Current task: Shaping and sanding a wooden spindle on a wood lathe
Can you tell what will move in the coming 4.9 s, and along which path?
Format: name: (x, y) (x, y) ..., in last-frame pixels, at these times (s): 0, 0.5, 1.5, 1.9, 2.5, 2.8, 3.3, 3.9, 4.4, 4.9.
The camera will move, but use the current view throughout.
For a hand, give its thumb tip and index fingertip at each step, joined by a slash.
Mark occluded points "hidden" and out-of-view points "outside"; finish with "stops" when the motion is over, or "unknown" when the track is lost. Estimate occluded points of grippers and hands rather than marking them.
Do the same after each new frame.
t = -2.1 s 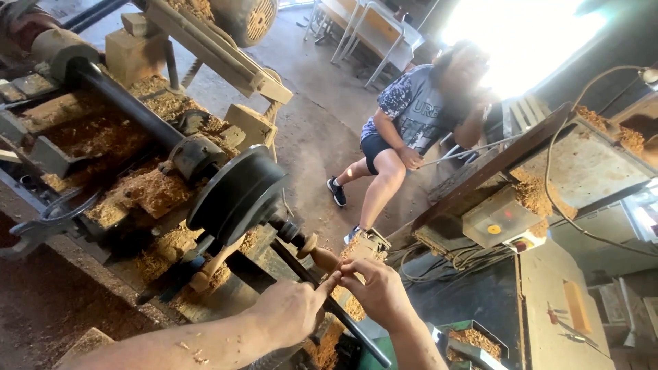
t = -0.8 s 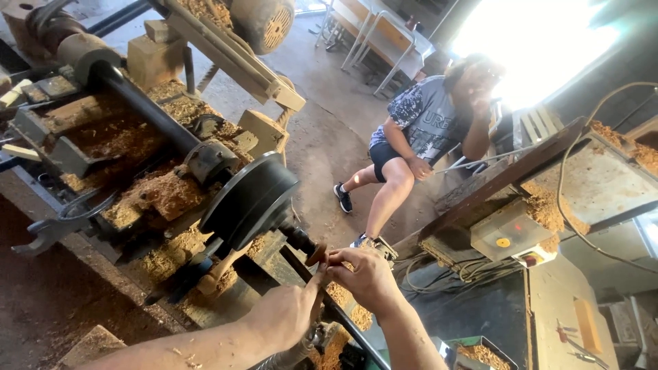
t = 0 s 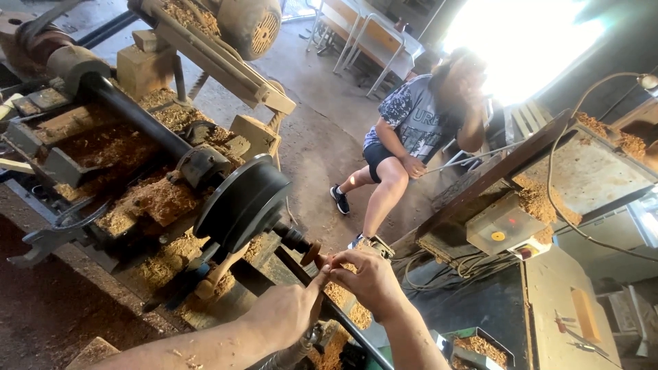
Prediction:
left hand: (306, 296)/(326, 267) (296, 297)/(320, 264) (309, 315)/(315, 283) (310, 307)/(317, 274) (308, 303)/(315, 264) (310, 306)/(306, 298) (300, 303)/(312, 265) (314, 302)/(323, 258) (305, 301)/(320, 263) (307, 296)/(323, 251)
right hand: (328, 272)/(330, 267) (325, 270)/(325, 264) (327, 282)/(328, 262) (326, 278)/(326, 264) (324, 271)/(323, 258) (325, 271)/(324, 256) (326, 268)/(323, 255) (331, 269)/(332, 257) (329, 269)/(333, 259) (325, 265)/(327, 258)

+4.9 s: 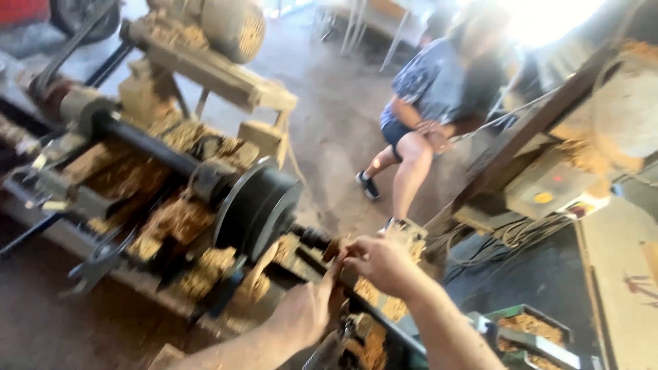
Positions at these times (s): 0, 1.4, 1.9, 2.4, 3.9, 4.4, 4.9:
left hand: (329, 295)/(339, 248) (325, 300)/(350, 255) (316, 292)/(340, 249) (318, 296)/(345, 253) (347, 297)/(336, 250) (350, 296)/(339, 250) (330, 295)/(342, 264)
right hand: (344, 261)/(347, 254) (356, 267)/(356, 260) (351, 263)/(353, 257) (359, 266)/(360, 261) (345, 264)/(344, 250) (346, 265)/(347, 254) (352, 265)/(358, 258)

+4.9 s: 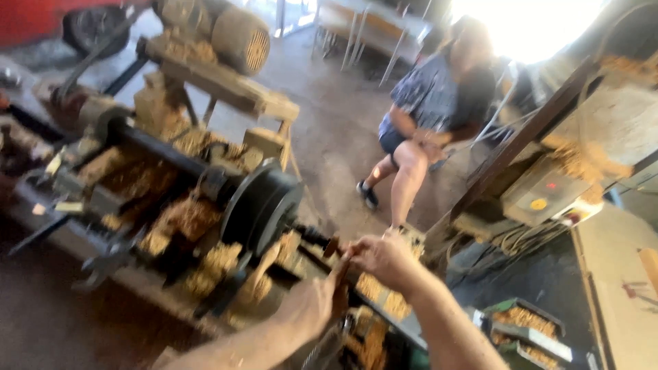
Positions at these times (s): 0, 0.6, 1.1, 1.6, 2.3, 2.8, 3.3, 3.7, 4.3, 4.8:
reddish sandpaper strip: (345, 261) (356, 264) (338, 252) (340, 252) (354, 258) (360, 262) (342, 251) (334, 250) (345, 249) (361, 255)
left hand: (328, 287)/(340, 259) (335, 283)/(345, 259) (330, 287)/(331, 253) (323, 279)/(336, 249) (333, 273)/(343, 260) (336, 282)/(353, 260) (327, 278)/(338, 246) (333, 279)/(332, 248) (333, 269)/(339, 247) (344, 277)/(354, 255)
right hand: (349, 259)/(356, 254) (360, 272)/(363, 255) (341, 256)/(345, 245) (344, 259)/(346, 247) (358, 268)/(362, 251) (366, 274)/(368, 257) (345, 257)/(346, 248) (339, 254)/(340, 247) (347, 258)/(348, 246) (365, 266)/(365, 252)

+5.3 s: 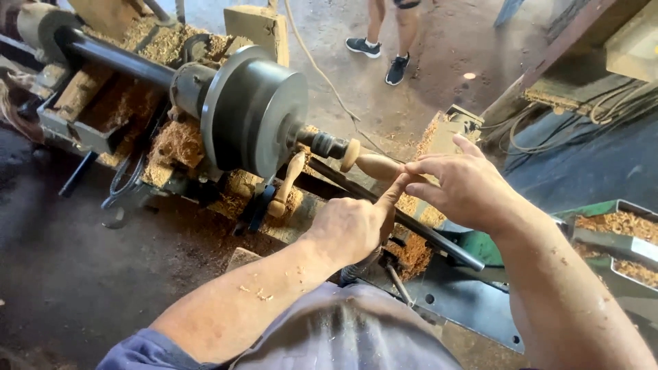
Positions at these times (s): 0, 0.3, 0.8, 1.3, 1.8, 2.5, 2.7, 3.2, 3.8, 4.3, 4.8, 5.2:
reddish sandpaper strip: (404, 175) (398, 173) (382, 177) (384, 178) (386, 176) (381, 176) (392, 180) (394, 181) (365, 175) (407, 191) (394, 188) (405, 193)
left hand: (375, 215)/(401, 174) (367, 213)/(394, 171) (363, 210)/(380, 167) (369, 208)/(374, 172) (377, 211)/(379, 173) (370, 206)/(374, 170) (378, 213)/(386, 176) (378, 205)/(383, 180) (347, 200)/(358, 168) (394, 228)/(400, 186) (370, 215)/(387, 182) (382, 227)/(399, 188)
right hand: (407, 187)/(405, 173) (401, 183)/(401, 170) (383, 175)/(388, 168) (386, 176)/(391, 159) (391, 175)/(395, 162) (387, 172)/(392, 161) (399, 177)/(403, 165) (401, 179)/(404, 167) (372, 167)/(380, 158) (410, 187)/(418, 179) (400, 180)/(405, 174) (406, 187)/(411, 183)

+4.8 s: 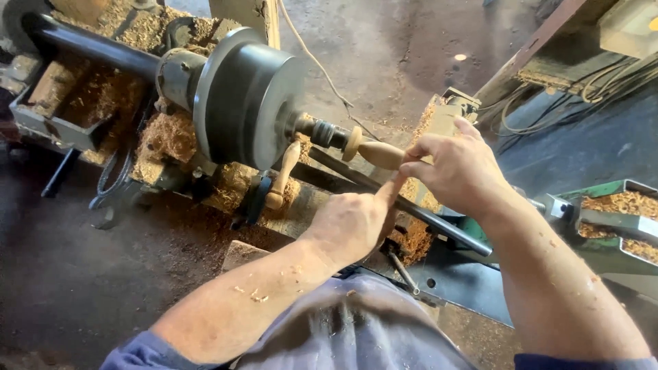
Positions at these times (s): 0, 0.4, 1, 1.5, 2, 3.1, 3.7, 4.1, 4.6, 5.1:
reddish sandpaper strip: (401, 177) (412, 181) (425, 188) (382, 214) (443, 226) (438, 207) (416, 261) (411, 258) (439, 268) (436, 288)
left hand: (378, 206)/(394, 171) (390, 217)/(406, 177) (401, 222)/(417, 184) (373, 237)/(376, 195) (396, 280)/(428, 242) (450, 244)/(438, 231) (447, 295)/(439, 261) (415, 288)/(419, 244) (377, 293)/(412, 273) (381, 305)/(403, 300)
right hand: (406, 168)/(411, 162) (413, 176)/(417, 171) (428, 179)/(435, 173) (388, 209)/(395, 181) (427, 244)/(440, 263) (420, 289)/(422, 248) (432, 303)/(430, 269) (449, 296)/(431, 283) (552, 260)/(558, 259) (463, 298)/(481, 282)

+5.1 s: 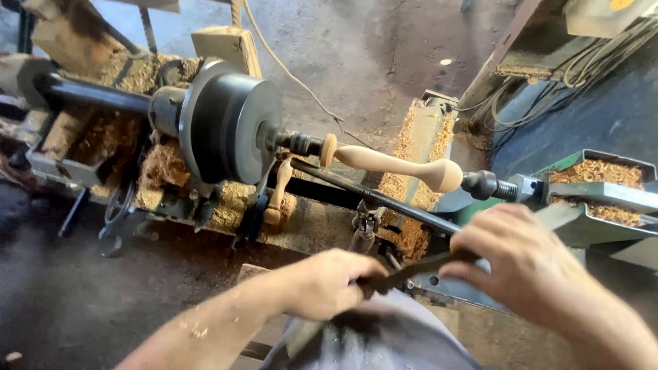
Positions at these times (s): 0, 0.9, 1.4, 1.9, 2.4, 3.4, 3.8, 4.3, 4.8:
reddish sandpaper strip: (416, 270) (410, 180) (403, 172) (393, 166) (421, 171) (404, 170) (395, 169) (403, 167) (376, 161)
left hand: (365, 291)/(388, 286) (402, 209)/(411, 177) (388, 207)/(406, 167) (356, 209)/(385, 161) (405, 208)/(422, 169) (370, 218)/(402, 168) (372, 211)/(388, 169) (368, 212)/(395, 174) (340, 216)/(361, 164)
right hand: (443, 276)/(459, 260) (412, 168)/(428, 166) (410, 168)/(418, 166) (398, 166)/(429, 141) (428, 167)/(451, 154) (415, 165)/(440, 142) (410, 161)/(416, 160) (417, 155)/(423, 158) (392, 151)/(407, 152)

